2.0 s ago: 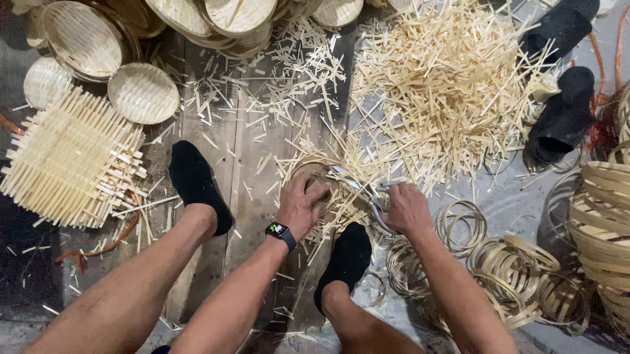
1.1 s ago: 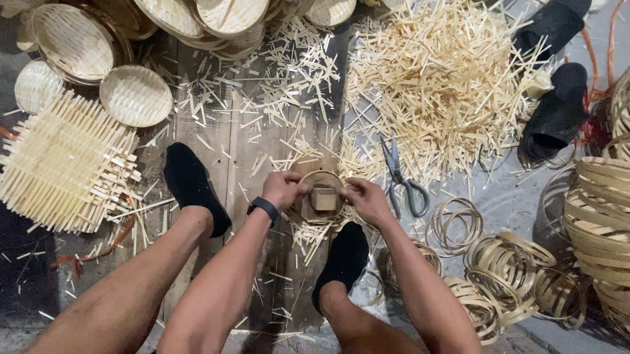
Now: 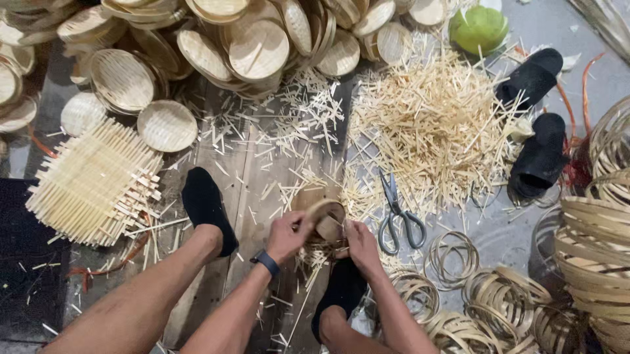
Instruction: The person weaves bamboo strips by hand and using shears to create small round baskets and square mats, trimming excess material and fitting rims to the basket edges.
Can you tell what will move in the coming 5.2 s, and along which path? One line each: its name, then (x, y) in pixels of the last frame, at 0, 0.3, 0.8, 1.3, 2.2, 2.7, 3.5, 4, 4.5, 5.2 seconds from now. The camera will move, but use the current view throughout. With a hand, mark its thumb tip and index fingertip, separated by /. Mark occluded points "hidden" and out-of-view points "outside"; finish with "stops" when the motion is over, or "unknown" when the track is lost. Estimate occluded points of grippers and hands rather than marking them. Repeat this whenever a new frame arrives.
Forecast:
round wooden mold with block handle: (326, 223) (332, 226) (344, 231) (363, 236) (316, 211) (316, 211) hidden hidden hidden hidden
small round woven basket: (324, 220) (327, 221) (323, 219) outside hidden hidden hidden hidden hidden hidden
woven bamboo mat (basket base): hidden hidden hidden hidden (80, 179) outside (315, 217) (308, 216) (306, 218) (300, 212)
left hand: (311, 223)/(310, 215) (334, 211)/(333, 202) (328, 192)/(331, 196) (338, 65)/(343, 70) (86, 186)/(43, 210) (4, 194)/outside (286, 218)/(276, 214) (306, 230)/(321, 213) (308, 241)/(320, 213) (304, 238)/(313, 211)
right hand: (349, 227)/(345, 227) (335, 228)/(335, 224) (359, 233)/(347, 234) (383, 239)/(368, 239) (343, 233)/(336, 237) (346, 229)/(340, 233) (337, 226)/(339, 215) (336, 225)/(342, 215) (334, 224)/(343, 215) (423, 238)/(430, 237)

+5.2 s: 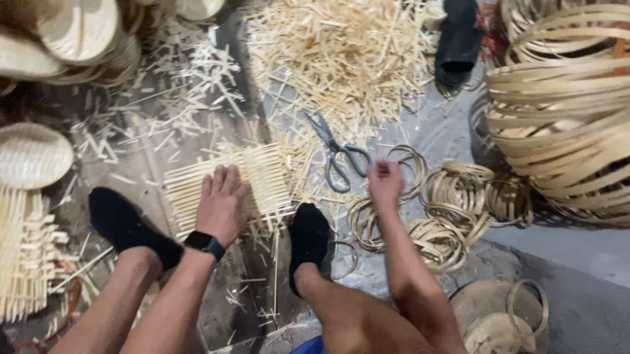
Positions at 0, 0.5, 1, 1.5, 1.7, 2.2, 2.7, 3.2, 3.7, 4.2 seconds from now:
thin bamboo ring: hidden (399, 176) (293, 191) (292, 228) (291, 228) (267, 188) (265, 227) (255, 184) (257, 186) (261, 181)
left hand: (247, 214)/(245, 183) (271, 199)/(264, 175) (262, 160)/(278, 168) (258, 163)/(288, 186) (259, 157)/(270, 199) (208, 161)/(231, 166) (238, 187)/(237, 203) (225, 187)/(224, 182) (229, 187)/(226, 184) (235, 183)/(230, 178)
right hand: (370, 168)/(377, 164) (388, 190)/(391, 191) (324, 221)/(309, 214) (287, 201)/(274, 188) (278, 200)/(268, 188) (300, 162)/(288, 172) (267, 188)/(294, 209) (277, 171)/(282, 167) (281, 176)/(284, 169) (282, 172)/(285, 167)

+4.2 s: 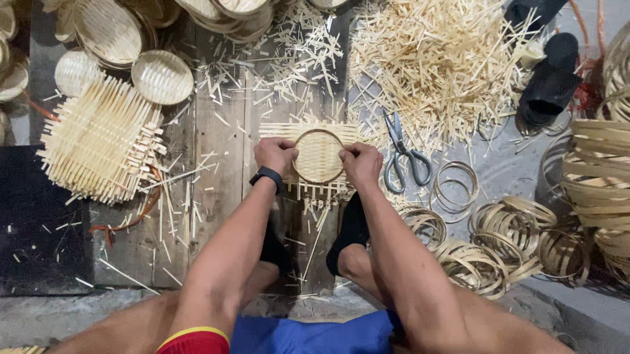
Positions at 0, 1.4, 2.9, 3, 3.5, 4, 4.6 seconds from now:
metal shears: (401, 149) (401, 149) (401, 149) (401, 149) (402, 155) (408, 185) (366, 166)
round wooden mold with block handle: hidden hidden hidden hidden (308, 156) (317, 158) (321, 159)
woven bamboo mat (basket base): (313, 158) (310, 155) (323, 155) (323, 153) (309, 147) (319, 143) (324, 143)
left hand: (295, 151)/(292, 145) (319, 133)/(320, 131) (316, 138)/(315, 126) (318, 138)/(316, 124) (299, 179)/(301, 163) (321, 170)/(336, 150) (329, 171)/(327, 147)
right hand: (343, 151)/(346, 148) (314, 183)/(310, 193) (536, 170)/(544, 171) (510, 198)/(516, 199) (400, 185)/(417, 171) (387, 199)/(404, 201) (380, 186)/(390, 176)

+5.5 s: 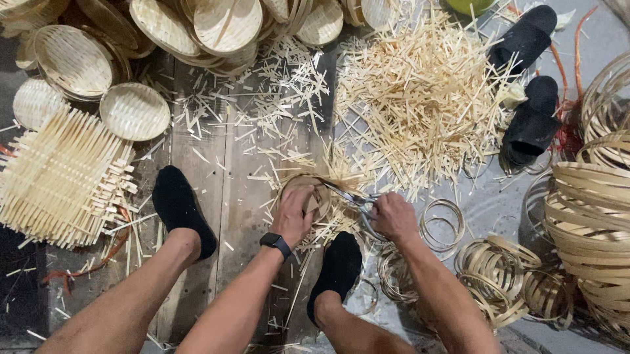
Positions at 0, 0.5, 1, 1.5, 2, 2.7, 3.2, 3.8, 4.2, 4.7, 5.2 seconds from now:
metal shears: (354, 201) (359, 195) (353, 193) (346, 195) (349, 195) (364, 194) (383, 242) (344, 202) (374, 191) stops
round wooden mold with block handle: (306, 198) (308, 195) (309, 195) (308, 196) (308, 197) (305, 193) (306, 196) (301, 199) (302, 203) (310, 214) (309, 203)
woven bamboo mat (basket base): (310, 193) (310, 192) (310, 192) (307, 193) (308, 194) (304, 190) (306, 193) (301, 196) (300, 200) (308, 212) (308, 207)
left hand: (309, 211)/(310, 185) (321, 209)/(319, 188) (313, 210)/(315, 189) (312, 207)/(322, 191) (310, 209)/(315, 184) (310, 211)/(322, 190) (307, 215)/(323, 201) (307, 216)/(313, 192) (309, 213)/(300, 183) (298, 198)/(290, 191) (287, 189)/(288, 187)
right hand: (369, 208)/(382, 205) (367, 215)/(384, 200) (366, 212)/(379, 199) (355, 211)/(375, 201) (365, 210)/(379, 200) (380, 205)/(389, 205) (398, 254)/(400, 251) (349, 215)/(367, 205) (374, 206)/(393, 197) (327, 202)/(328, 202) (332, 208)/(329, 214)

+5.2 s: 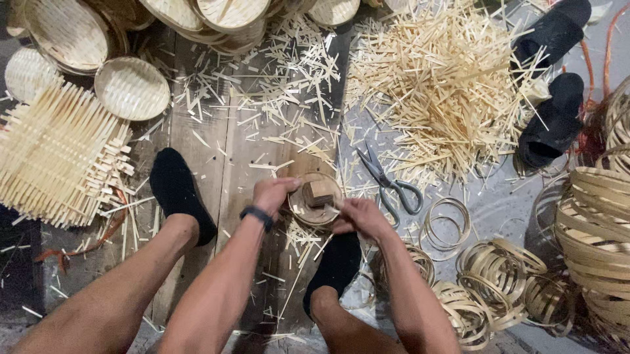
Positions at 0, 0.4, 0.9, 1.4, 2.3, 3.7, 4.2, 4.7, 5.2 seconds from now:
round wooden mold with block handle: (317, 196) (318, 194) (319, 198) (325, 213) (334, 211) (306, 188) hidden hidden hidden
square woven bamboo mat: hidden hidden hidden hidden (20, 160) (63, 77) (308, 186) stops
left hand: (295, 180)/(297, 179) (299, 213)/(302, 215) (296, 209)/(295, 202) (323, 192)/(326, 185) (329, 191)/(324, 191) (48, 130)/(46, 134) (276, 189)/(274, 177) stops
right hand: (341, 203)/(337, 208) (335, 213)/(337, 214) (339, 206)/(341, 198) (337, 221)/(335, 216) (367, 219)/(345, 204) (345, 197)/(336, 200) (335, 201)/(335, 189) stops

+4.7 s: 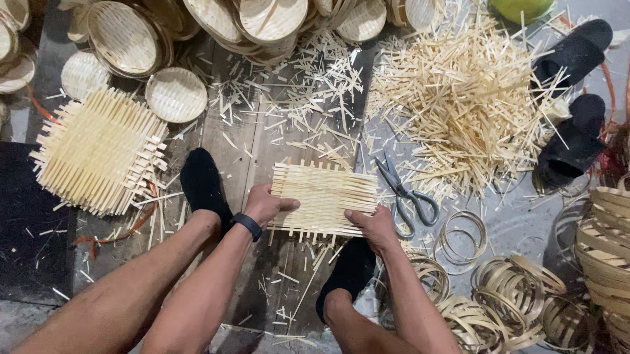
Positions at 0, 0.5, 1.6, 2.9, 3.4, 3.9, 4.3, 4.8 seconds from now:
thin bamboo ring: hidden hidden (453, 235) (321, 190) (326, 198) (331, 213) (331, 200) (332, 200)
left hand: (296, 205)/(291, 195) (295, 202)/(289, 193) (254, 157)/(234, 150) (279, 163)/(288, 170) (302, 168)/(294, 184) (314, 173)/(305, 186) (304, 192)/(302, 186) (306, 195)/(302, 188)
right hand: (346, 213)/(348, 202) (346, 211)/(347, 203) (478, 223)/(480, 222) (377, 177)/(355, 179) (360, 176)/(362, 200) (360, 183)/(366, 204) (354, 201)/(357, 192) (356, 197)/(361, 193)

